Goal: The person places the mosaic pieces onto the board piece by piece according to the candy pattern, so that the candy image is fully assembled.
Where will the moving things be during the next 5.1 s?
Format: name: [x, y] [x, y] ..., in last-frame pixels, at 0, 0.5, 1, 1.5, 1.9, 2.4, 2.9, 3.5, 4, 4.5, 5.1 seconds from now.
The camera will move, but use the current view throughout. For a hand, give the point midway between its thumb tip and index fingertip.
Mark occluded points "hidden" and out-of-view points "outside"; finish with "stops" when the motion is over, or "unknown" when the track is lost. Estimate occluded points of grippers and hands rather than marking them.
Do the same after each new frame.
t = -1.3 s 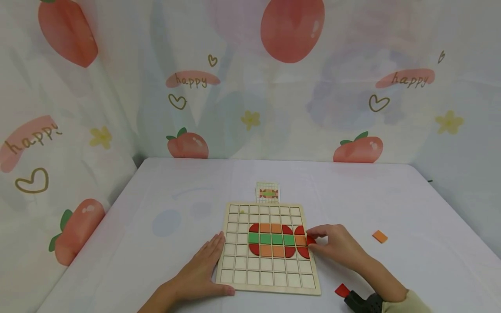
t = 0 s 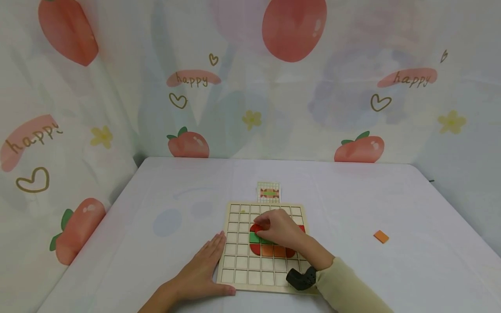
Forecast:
red quarter-circle mosaic piece: [258, 229] [251, 224] [245, 227] stops
right hand: [264, 227] [256, 224] [251, 225] [248, 225] [248, 225] [249, 225] [258, 221] [279, 217] [301, 218] [330, 220] [361, 231]

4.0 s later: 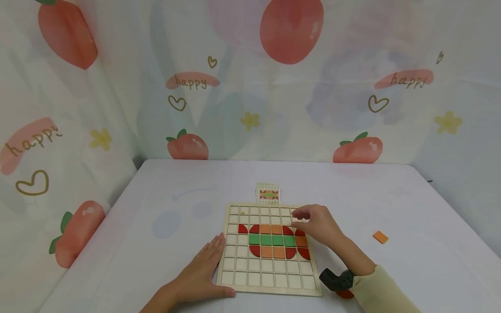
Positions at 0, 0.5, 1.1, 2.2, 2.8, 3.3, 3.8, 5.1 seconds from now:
orange square mosaic piece: [380, 237] [380, 237] hidden [380, 237] [379, 236] [360, 231] [339, 228] [288, 230]
right hand: [300, 218] [329, 220] [360, 232] [392, 238] [389, 238] [369, 232] [346, 228] [296, 229]

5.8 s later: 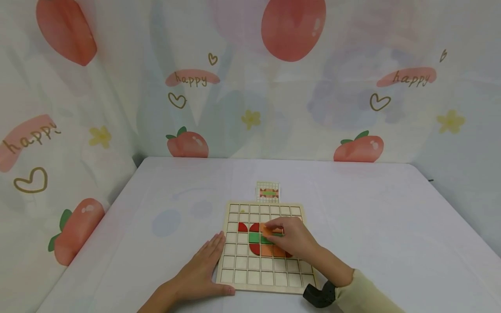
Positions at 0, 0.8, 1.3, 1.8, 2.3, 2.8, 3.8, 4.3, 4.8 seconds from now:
orange square mosaic piece: [267, 232] [248, 237] [244, 237] stops
right hand: [273, 232] [255, 236] [251, 236] [250, 236] [250, 236] [264, 237] [312, 245] [335, 267] [343, 286]

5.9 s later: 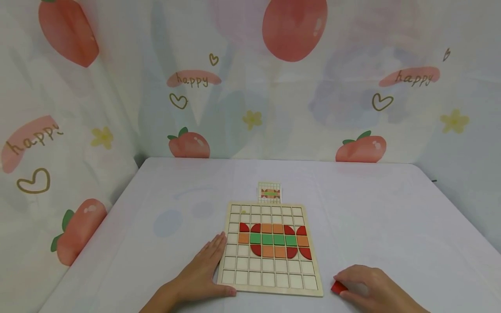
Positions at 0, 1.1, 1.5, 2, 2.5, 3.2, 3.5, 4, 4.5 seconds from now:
red quarter-circle mosaic piece: [339, 288] [288, 258] [271, 252] [256, 252] [248, 251] [243, 250] [243, 250] [243, 250] hidden
right hand: [342, 288] [294, 257] [279, 251] [262, 252] [255, 252] [250, 249] stops

